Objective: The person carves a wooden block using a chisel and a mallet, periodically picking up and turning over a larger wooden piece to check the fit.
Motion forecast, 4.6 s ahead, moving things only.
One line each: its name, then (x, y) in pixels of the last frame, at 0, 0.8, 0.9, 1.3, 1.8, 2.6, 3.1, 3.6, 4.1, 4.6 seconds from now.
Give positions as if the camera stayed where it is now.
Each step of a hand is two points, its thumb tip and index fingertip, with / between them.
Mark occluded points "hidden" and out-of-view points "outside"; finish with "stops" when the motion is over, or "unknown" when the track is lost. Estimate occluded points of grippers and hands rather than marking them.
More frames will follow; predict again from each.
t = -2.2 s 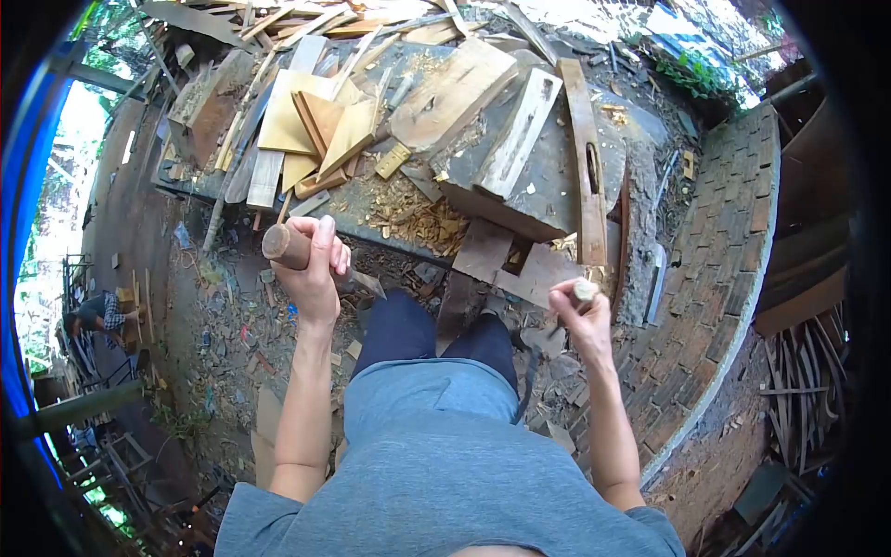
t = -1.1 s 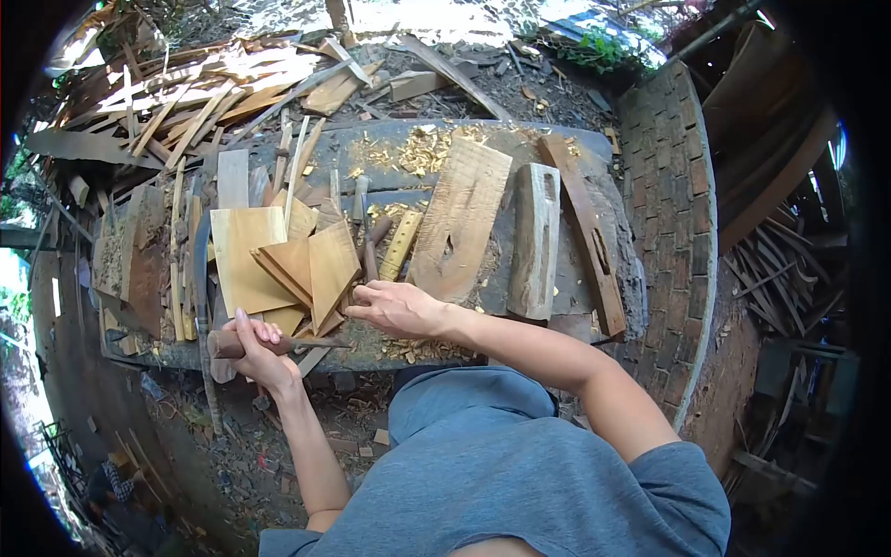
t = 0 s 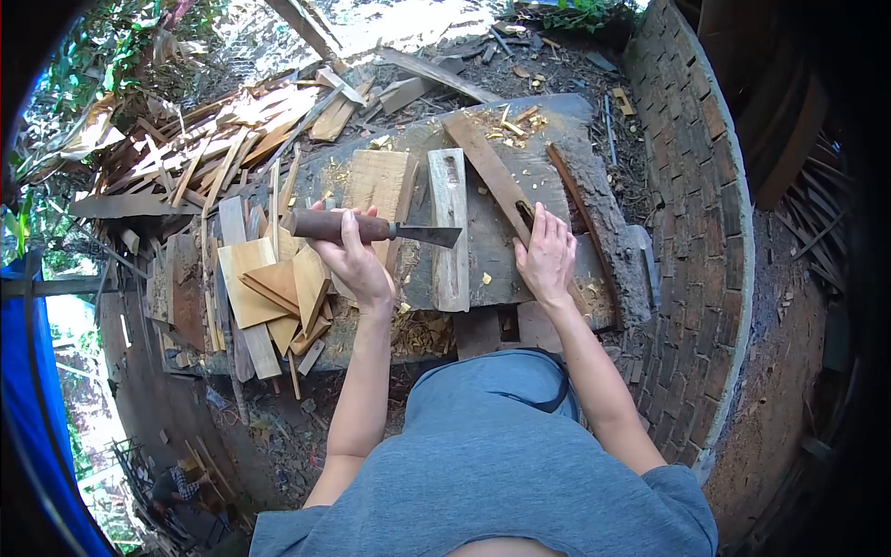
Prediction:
wide chisel with brown wooden handle: (370, 228) (367, 243) (370, 237) (383, 212) (388, 206) (371, 226) (361, 237) (366, 215) (410, 156) (424, 175)
long brown slotted wooden beam: (504, 188) (503, 188) (502, 187) (503, 188) (509, 188) (281, 258) (488, 222) (504, 240) (509, 245) (512, 249)
left hand: (343, 210)/(321, 203) (334, 222)/(311, 231) (358, 210)/(330, 218) (404, 196)/(379, 189) (421, 204)/(403, 200) (394, 219)/(382, 189) (363, 209)/(343, 214) (338, 159)/(350, 154) (441, 143)/(447, 149) (462, 167)/(452, 175)
right hand: (519, 243)/(542, 204) (520, 243)/(540, 204) (519, 242)/(539, 205) (521, 243)/(539, 209) (519, 243)/(544, 184) (401, 322)/(322, 228) (500, 279)/(514, 209) (518, 290)/(532, 233) stops

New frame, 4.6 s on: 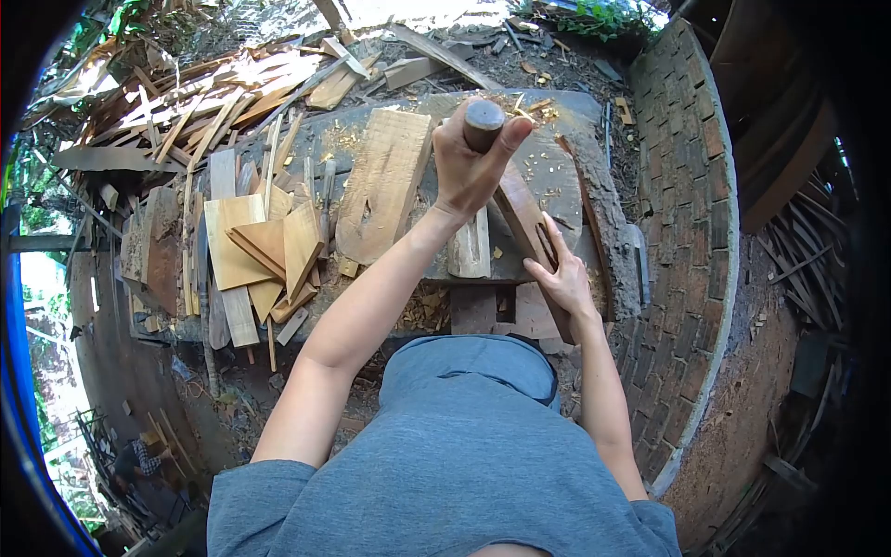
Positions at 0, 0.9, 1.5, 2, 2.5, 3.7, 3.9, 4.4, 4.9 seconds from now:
wide chisel with brown wooden handle: (482, 128) (533, 180) (385, 139) (383, 167) (373, 154) (417, 145) (371, 172) (375, 137) (463, 112)
long brown slotted wooden beam: (529, 226) (618, 169) (630, 207) (579, 214) (579, 213) (493, 169) (522, 180) (575, 222) (582, 238)
left hand: (528, 126)/(506, 136) (586, 169)/(568, 155) (399, 96)/(399, 112) (347, 119)/(357, 114) (372, 108)/(361, 121) (442, 118)/(423, 117) (351, 133)/(346, 147) (373, 74)/(374, 85) (518, 110)/(496, 120)
right hand: (528, 265)/(548, 213) (625, 268)/(674, 182) (616, 272)/(659, 218) (578, 277)/(617, 220) (574, 270)/(612, 214) (558, 278)/(585, 168) (551, 281)/(575, 188) (573, 293)/(611, 227) (577, 303)/(613, 242)

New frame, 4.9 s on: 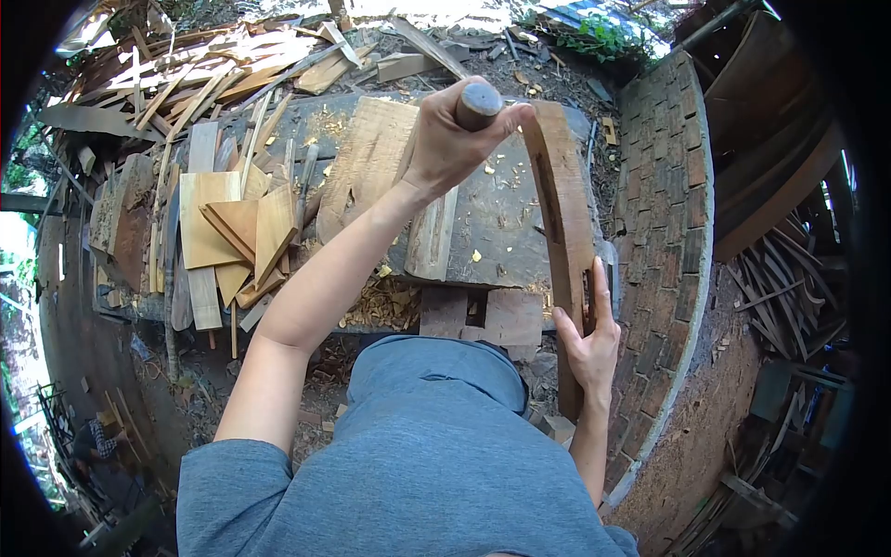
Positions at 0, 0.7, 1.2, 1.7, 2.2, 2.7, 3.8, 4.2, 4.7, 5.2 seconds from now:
wide chisel with brown wooden handle: (473, 111) (480, 135) (488, 135) (498, 148) (403, 111) (367, 169) (357, 185) (358, 187) (372, 173) (424, 133)
long brown slotted wooden beam: (568, 251) (566, 228) (562, 153) (550, 151) (600, 227) (584, 221) (419, 172) (477, 188) (540, 226) (547, 233)
left hand: (529, 117)/(504, 124) (529, 134)/(497, 146) (529, 135)/(510, 138) (540, 159)/(524, 150) (421, 65)/(415, 81) (386, 125)/(367, 134) (396, 178)/(366, 165) (377, 154)/(355, 163) (376, 108)/(365, 131) (469, 116)/(459, 131)
right hand: (558, 313)/(599, 258) (561, 292)/(602, 234) (574, 275)/(631, 177) (571, 289)/(630, 205) (579, 303)/(636, 249) (563, 291)/(617, 240) (497, 327)/(510, 218) (508, 296)/(535, 199) (541, 312)/(581, 240) (542, 316)/(585, 251)

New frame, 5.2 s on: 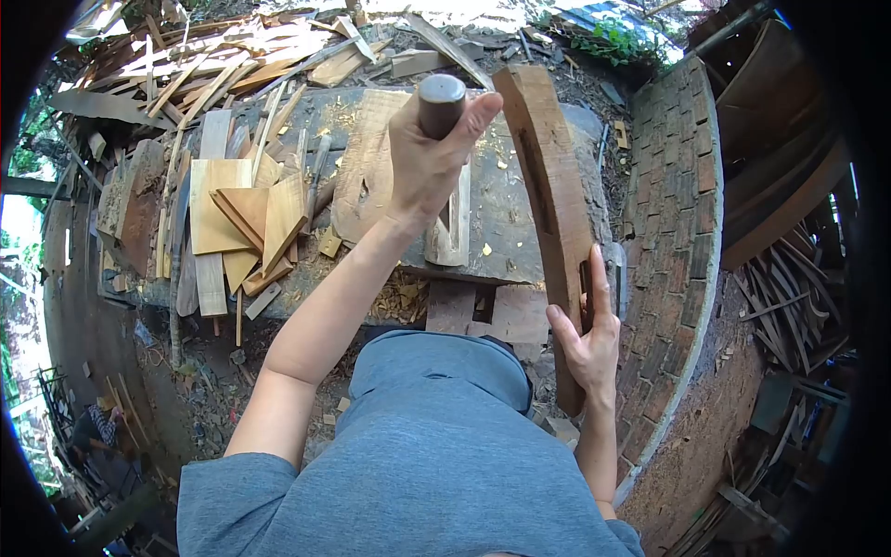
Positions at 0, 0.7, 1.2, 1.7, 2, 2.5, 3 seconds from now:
wide chisel with brown wooden handle: (441, 118) (471, 165) (514, 168) (546, 177) (515, 150) (373, 157) (399, 182)
long brown slotted wooden beam: (560, 226) (566, 219) (569, 181) (684, 196) (620, 213) (591, 220) (590, 225)
left hand: (487, 103)/(476, 119) (518, 163)/(494, 177) (553, 178)/(544, 168) (567, 187)/(560, 175) (539, 155)/(526, 155) (349, 105)/(347, 112) (413, 149)/(381, 141)
right hand: (552, 309)/(597, 245) (555, 312)/(606, 247) (572, 320)/(631, 229) (602, 312)/(670, 242) (595, 306)/(654, 240) (570, 315)/(628, 253) (568, 311)/(626, 253)

